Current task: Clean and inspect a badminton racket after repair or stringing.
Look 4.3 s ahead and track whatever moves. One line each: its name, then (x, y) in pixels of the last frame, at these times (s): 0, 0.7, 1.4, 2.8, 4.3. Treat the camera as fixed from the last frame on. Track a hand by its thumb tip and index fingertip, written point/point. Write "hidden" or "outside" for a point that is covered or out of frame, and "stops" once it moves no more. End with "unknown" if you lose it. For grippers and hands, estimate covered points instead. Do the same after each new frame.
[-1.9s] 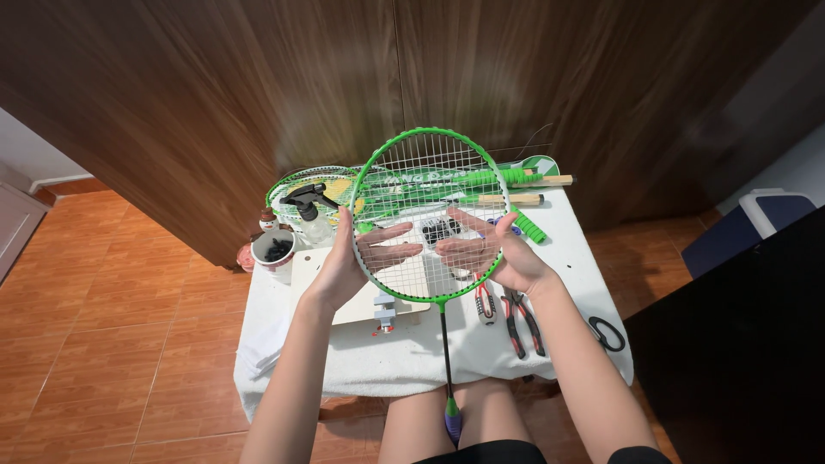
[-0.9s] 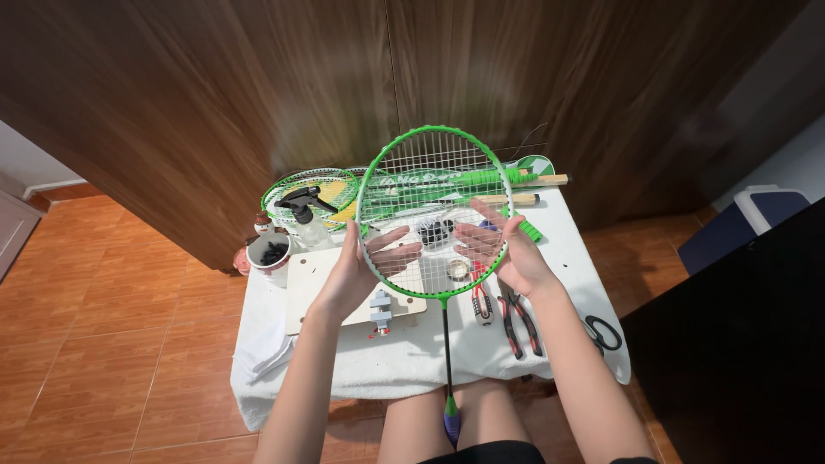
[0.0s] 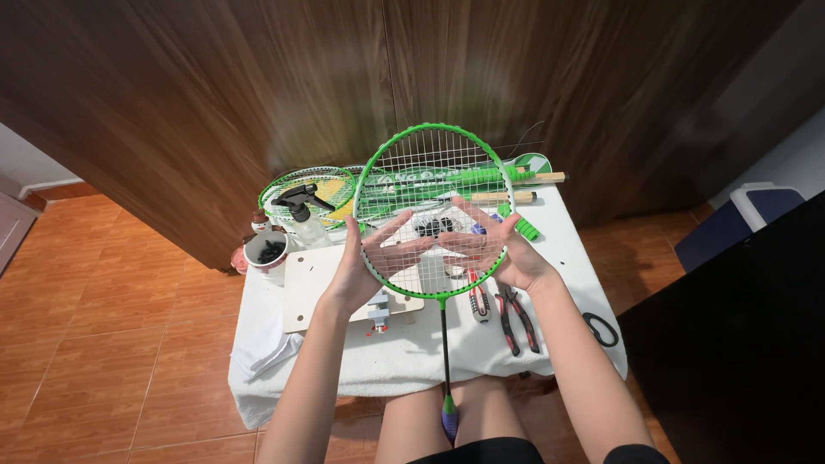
left hand: (344, 216)/(412, 212) (345, 219)/(410, 220) (351, 218)/(415, 231) (345, 219)/(408, 228) (342, 220)/(399, 234)
right hand: (518, 214)/(456, 200) (524, 213)/(455, 206) (522, 213)/(460, 205) (506, 222)/(454, 213) (505, 230)/(465, 215)

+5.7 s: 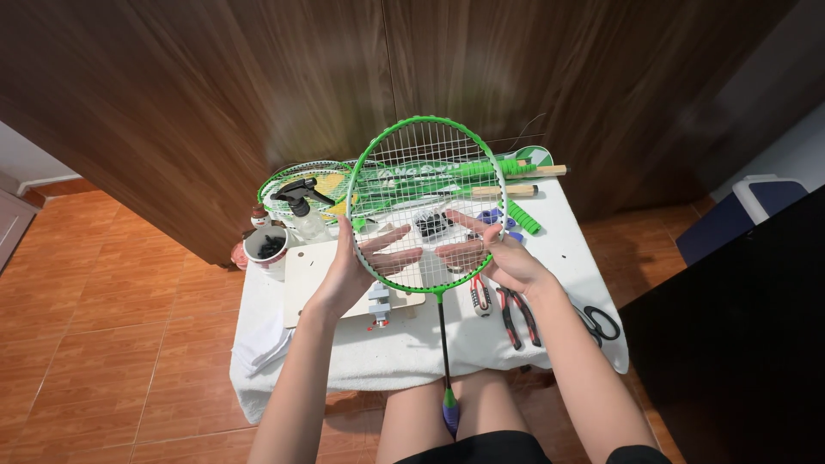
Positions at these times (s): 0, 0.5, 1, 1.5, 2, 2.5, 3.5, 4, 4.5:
left hand: (342, 215)/(411, 231) (342, 218)/(412, 238) (342, 215)/(397, 235) (347, 233)/(400, 234) (350, 233)/(410, 240) (349, 233)/(409, 243) (347, 238)/(409, 248) stops
right hand: (497, 221)/(449, 215) (497, 222)/(450, 217) (484, 233)/(448, 224) (496, 235)/(452, 227) (492, 236)/(452, 228) (491, 234)/(452, 228) (487, 234)/(443, 229) (486, 231)/(440, 233) (489, 238)/(453, 232)

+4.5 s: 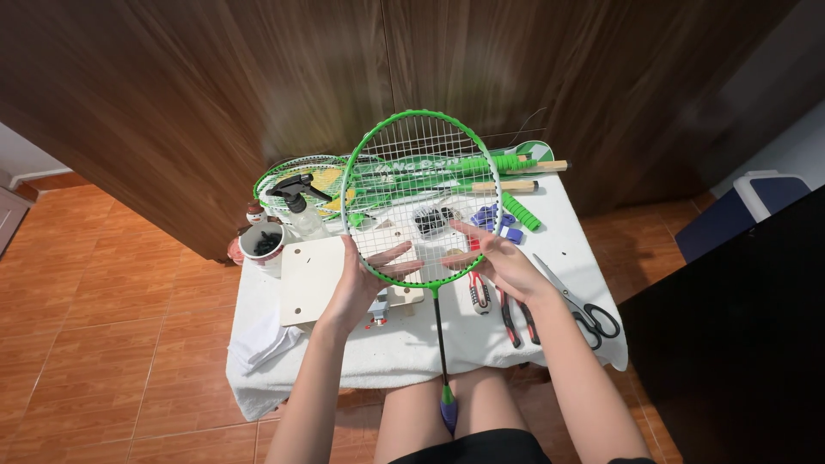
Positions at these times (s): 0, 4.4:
green badminton racket with purple grip: (421, 200) (381, 183)
clear spray bottle with black trigger: (303, 215) (297, 196)
left hand: (348, 237)/(413, 247) (285, 180)/(272, 166)
right hand: (490, 233)/(453, 226) (421, 403)/(420, 375)

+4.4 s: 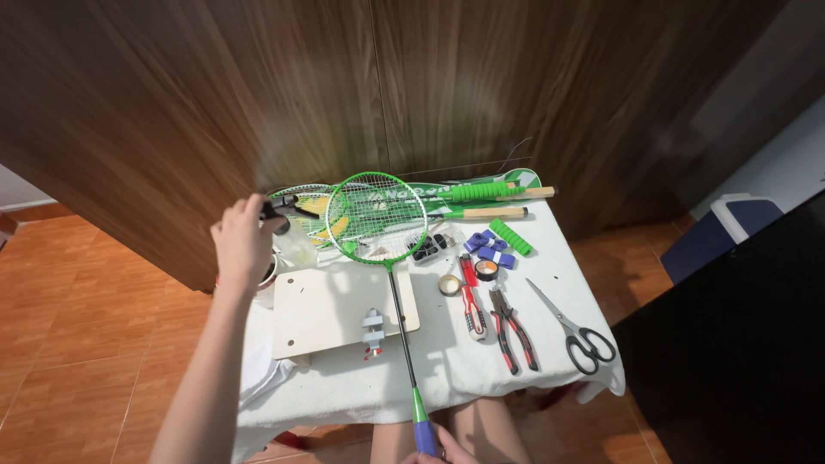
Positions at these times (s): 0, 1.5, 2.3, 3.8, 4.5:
clear spray bottle with black trigger: (291, 237) (575, 452) outside stops
white cleaning cloth: (266, 374) (266, 374) (397, 390) (413, 394) (418, 397)
left hand: (278, 221)/(265, 206) (245, 379)/(209, 397) (361, 409)/(368, 368) (381, 407)/(394, 375) (385, 409)/(398, 377)
right hand: (424, 456)/(420, 422) (566, 408)/(564, 443) outside/(472, 417) outside/(472, 430) outside/(476, 424)

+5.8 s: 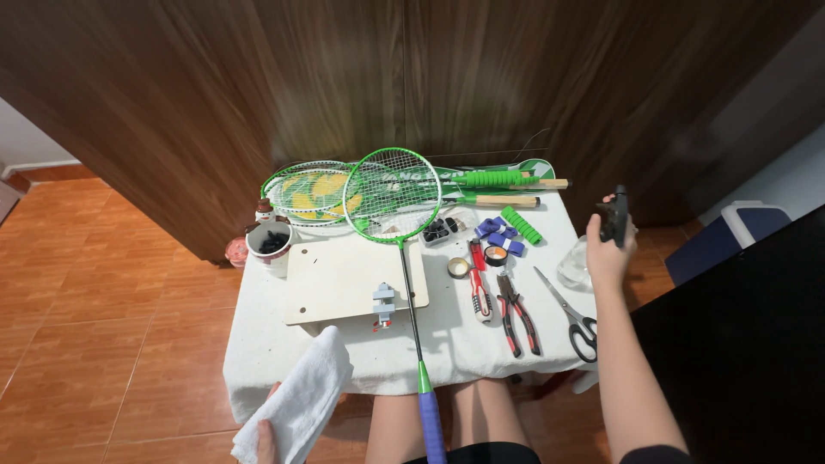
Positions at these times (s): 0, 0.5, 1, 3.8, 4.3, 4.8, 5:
green badminton racket with purple grip: (392, 196) (392, 196) (392, 196) hidden (464, 156) (406, 156) (437, 180)
white cleaning cloth: (299, 400) (327, 384) (461, 429) (502, 329) (474, 359) (448, 386) (598, 286)
left hand: (257, 417)/(275, 385) (294, 410)/(308, 379) (425, 423)/(427, 394) unknown
right hand: (597, 216)/(612, 199) (587, 249)/(635, 222) unknown

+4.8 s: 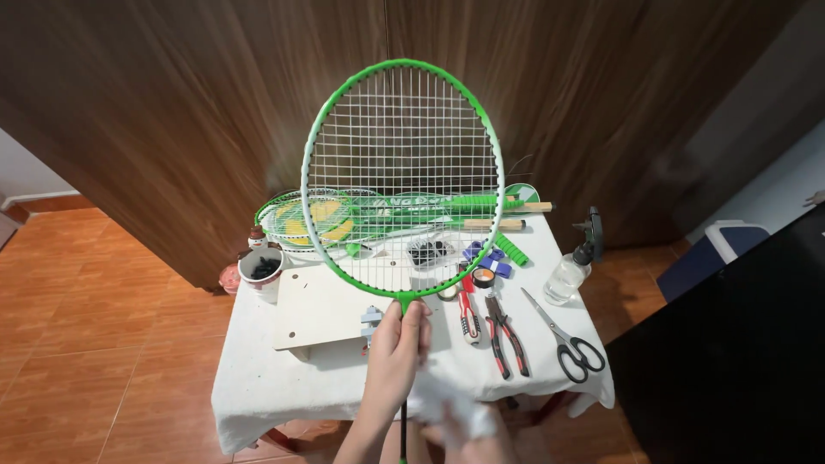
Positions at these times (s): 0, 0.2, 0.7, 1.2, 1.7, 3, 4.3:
green badminton racket with purple grip: (402, 180) (433, 202) (434, 205) (416, 204) (403, 203) (458, 215) (441, 218)
white cleaning cloth: (449, 407) (590, 301) (446, 217) (423, 220) (450, 183) (419, 126) (572, 226)
left hand: (421, 310)/(430, 312) (432, 313)/(445, 320) (430, 315)/(449, 321) (421, 322)/(436, 325) (418, 318)/(436, 321) (453, 323)/(464, 329) (430, 323)/(449, 328)
right hand: (510, 428)/(509, 409) (570, 324)/(577, 303) (468, 263)/(437, 239) (458, 260)/(421, 240) (460, 242)/(433, 213) (448, 156)/(408, 142) (570, 248)/(575, 224)

